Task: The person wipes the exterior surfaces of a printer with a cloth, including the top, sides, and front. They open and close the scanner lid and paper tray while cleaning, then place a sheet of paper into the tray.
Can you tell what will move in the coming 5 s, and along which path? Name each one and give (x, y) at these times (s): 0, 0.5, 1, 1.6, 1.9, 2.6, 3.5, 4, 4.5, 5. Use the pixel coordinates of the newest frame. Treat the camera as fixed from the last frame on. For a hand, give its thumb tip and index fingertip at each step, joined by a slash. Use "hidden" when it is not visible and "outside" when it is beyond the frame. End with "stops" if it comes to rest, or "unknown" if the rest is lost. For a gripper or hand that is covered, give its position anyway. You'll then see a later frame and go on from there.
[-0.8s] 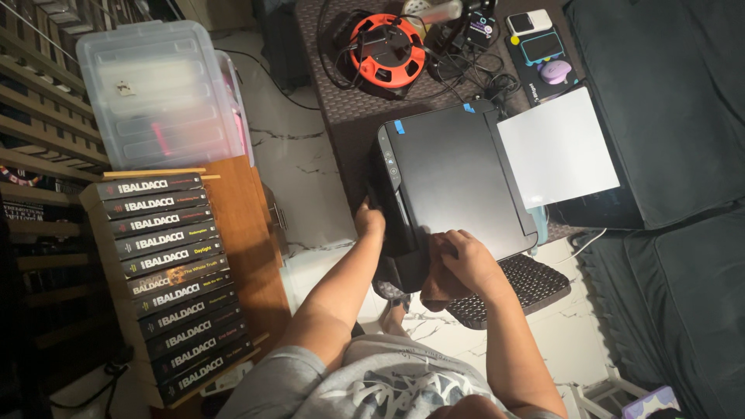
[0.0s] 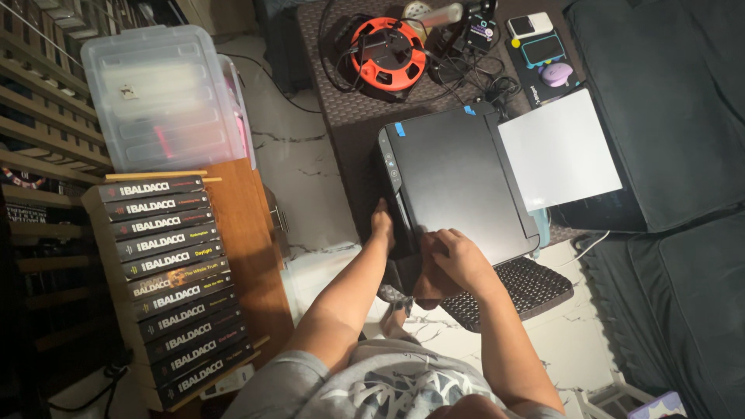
brown cloth: (432, 275) (413, 243) (417, 227) (431, 239) (390, 152) (436, 132) (489, 201) (444, 267) (437, 294) (471, 261)
left hand: (380, 198)/(389, 198) (328, 212)/(323, 203) (387, 246)/(372, 229) (408, 232)/(385, 216) (422, 234)/(390, 216) (425, 231)/(400, 209) (421, 234)/(399, 213) (402, 235)/(387, 215) (398, 237)/(377, 215) (423, 253)/(393, 223)
right hand: (435, 255)/(434, 238) (413, 257)/(416, 216) (420, 230)/(419, 227) (435, 245)/(422, 238) (395, 163)/(388, 152) (437, 140)/(433, 132) (496, 204)/(492, 195) (451, 273)/(445, 267) (448, 293)/(441, 280) (496, 253)/(489, 246)

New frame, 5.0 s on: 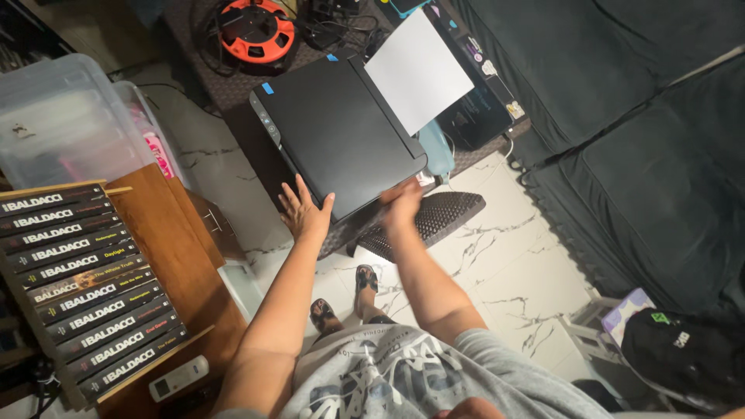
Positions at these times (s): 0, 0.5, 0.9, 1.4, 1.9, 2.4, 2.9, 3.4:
brown cloth: (392, 198) (388, 205) (382, 205) (402, 190) (401, 191) (305, 261) (312, 204) (326, 205)
left hand: (332, 197)/(295, 177) (332, 198)/(295, 178) (332, 197)/(294, 178) (331, 196)/(293, 176) (331, 197)/(293, 177) (288, 200)/(255, 192) (241, 245)/(216, 248) (242, 246)/(216, 246)
right hand: (411, 183)/(405, 180) (405, 186)/(391, 186) (389, 188)/(381, 186) (407, 182)/(409, 172) (411, 176)/(422, 165) (304, 258)/(297, 255) (304, 245)/(305, 237) (316, 245)/(314, 241)

